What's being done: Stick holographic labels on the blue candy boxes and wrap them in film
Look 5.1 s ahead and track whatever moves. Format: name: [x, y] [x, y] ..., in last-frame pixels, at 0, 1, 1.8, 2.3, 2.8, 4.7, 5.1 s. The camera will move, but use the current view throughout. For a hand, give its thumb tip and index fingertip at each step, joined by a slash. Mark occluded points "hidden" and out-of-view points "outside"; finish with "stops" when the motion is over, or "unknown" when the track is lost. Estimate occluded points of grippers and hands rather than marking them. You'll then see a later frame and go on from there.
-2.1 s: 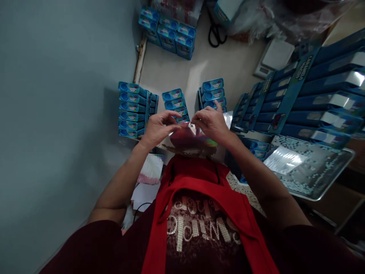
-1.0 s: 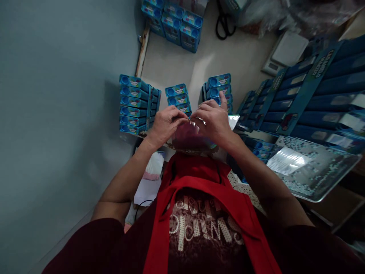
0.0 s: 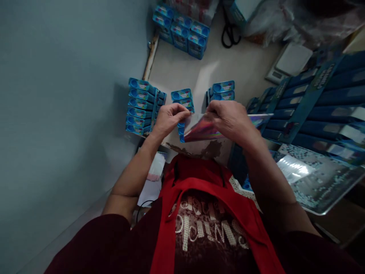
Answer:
holographic label sheet: [212, 128] [193, 123] [150, 127] [72, 151] stops
holographic label strip: hidden hidden [167, 161] [111, 103] [116, 97] [140, 86] [121, 88]
left hand: [193, 112]/[187, 115] [178, 102]/[176, 108] [148, 95]/[147, 95] [132, 115]/[146, 115] [110, 109]/[120, 108] [135, 91]/[131, 98] [123, 98]/[136, 100]
right hand: [206, 113]/[206, 117] [178, 113]/[174, 105] [172, 156]/[172, 157] [101, 100]/[133, 103] [107, 95]/[129, 97] [147, 82]/[151, 78] [114, 77]/[136, 81]

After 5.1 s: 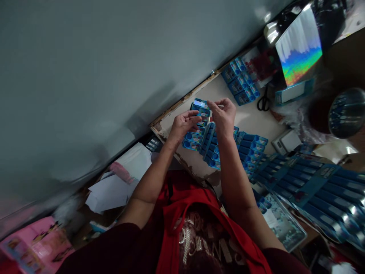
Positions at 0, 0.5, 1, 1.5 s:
holographic label strip: [202, 116] [197, 113] [188, 104] [190, 111]
left hand: [203, 114]/[199, 115] [195, 106]/[185, 112] [184, 98]/[175, 103] [188, 105]/[178, 110]
right hand: [206, 95]/[214, 104] [203, 107]/[211, 109] [200, 106]/[200, 103] [193, 111]/[193, 112]

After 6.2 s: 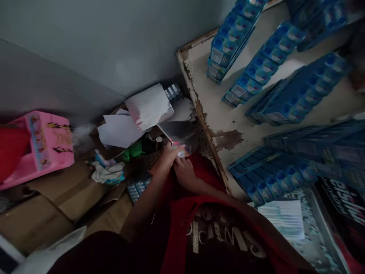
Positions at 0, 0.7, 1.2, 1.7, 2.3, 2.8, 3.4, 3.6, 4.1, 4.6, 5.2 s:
holographic label sheet: [180, 137] [221, 114] outside [350, 56] [322, 67] [312, 76] [311, 75] [306, 76] [313, 70] [312, 70] [309, 72]
right hand: [177, 168]/[172, 161] [210, 110]/[237, 29] unknown

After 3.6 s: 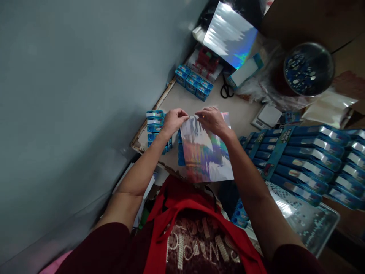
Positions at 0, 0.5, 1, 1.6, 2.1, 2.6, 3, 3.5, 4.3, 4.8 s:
holographic label sheet: [206, 148] [207, 145] [207, 144] [207, 146] [208, 137] stops
holographic label strip: hidden hidden hidden hidden [190, 132] [167, 145] [149, 142] [148, 128] [149, 129] [152, 128]
left hand: [188, 118]/[187, 118] [190, 115]/[190, 116] [186, 114]/[187, 115] [187, 115]/[187, 117] [189, 111]/[189, 110] [168, 140]/[168, 142] [148, 139]/[147, 142] [146, 126]/[145, 128] [147, 125]/[145, 128] [150, 132]/[146, 133]
right hand: [198, 118]/[194, 115] [200, 113]/[199, 117] [191, 115]/[187, 114] [192, 122]/[187, 119] [195, 136]/[197, 141] [171, 144]/[179, 147] [154, 139]/[159, 143] [156, 126]/[158, 128] [156, 126]/[159, 129] [160, 127]/[162, 125]

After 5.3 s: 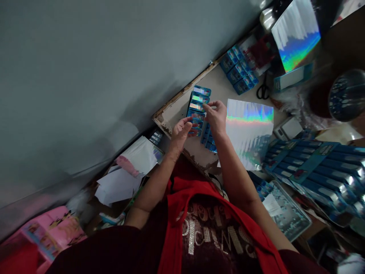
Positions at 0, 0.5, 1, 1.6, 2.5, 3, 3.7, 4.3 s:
holographic label sheet: [249, 134] [249, 134] [249, 134] [249, 134] [249, 134] [249, 134] [249, 134] [242, 141]
holographic label strip: hidden [196, 119] [189, 114] [183, 113] [190, 115] [191, 115] stops
left hand: [193, 120]/[192, 120] [191, 116]/[187, 121] [183, 110]/[178, 113] [177, 103]/[173, 110] [184, 112]/[180, 114] [185, 114]/[181, 115] [204, 99]/[204, 98] [240, 109]/[238, 104]
right hand: [202, 103]/[207, 106] [202, 107]/[208, 111] [200, 114]/[202, 113] [187, 120]/[191, 115] [197, 111]/[199, 117] [197, 114]/[200, 116] [220, 118]/[215, 111] [254, 107]/[249, 102]

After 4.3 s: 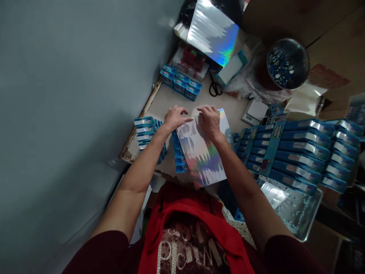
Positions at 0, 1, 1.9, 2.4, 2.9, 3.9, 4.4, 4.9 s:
holographic label strip: hidden hidden [185, 145] [157, 165] [145, 155] [146, 154] [147, 154] [141, 159]
left hand: [191, 119]/[187, 116] [190, 115]/[189, 116] [169, 128]/[181, 135] [153, 164]/[153, 166] [139, 154]/[139, 155] [140, 153]/[139, 153] [146, 151]/[144, 152] [145, 174]/[148, 169]
right hand: [201, 114]/[195, 110] [195, 121]/[190, 115] [192, 145]/[196, 148] [158, 163]/[163, 165] [148, 153]/[152, 155] [150, 152]/[154, 154] [153, 151]/[160, 152] [143, 158]/[158, 160]

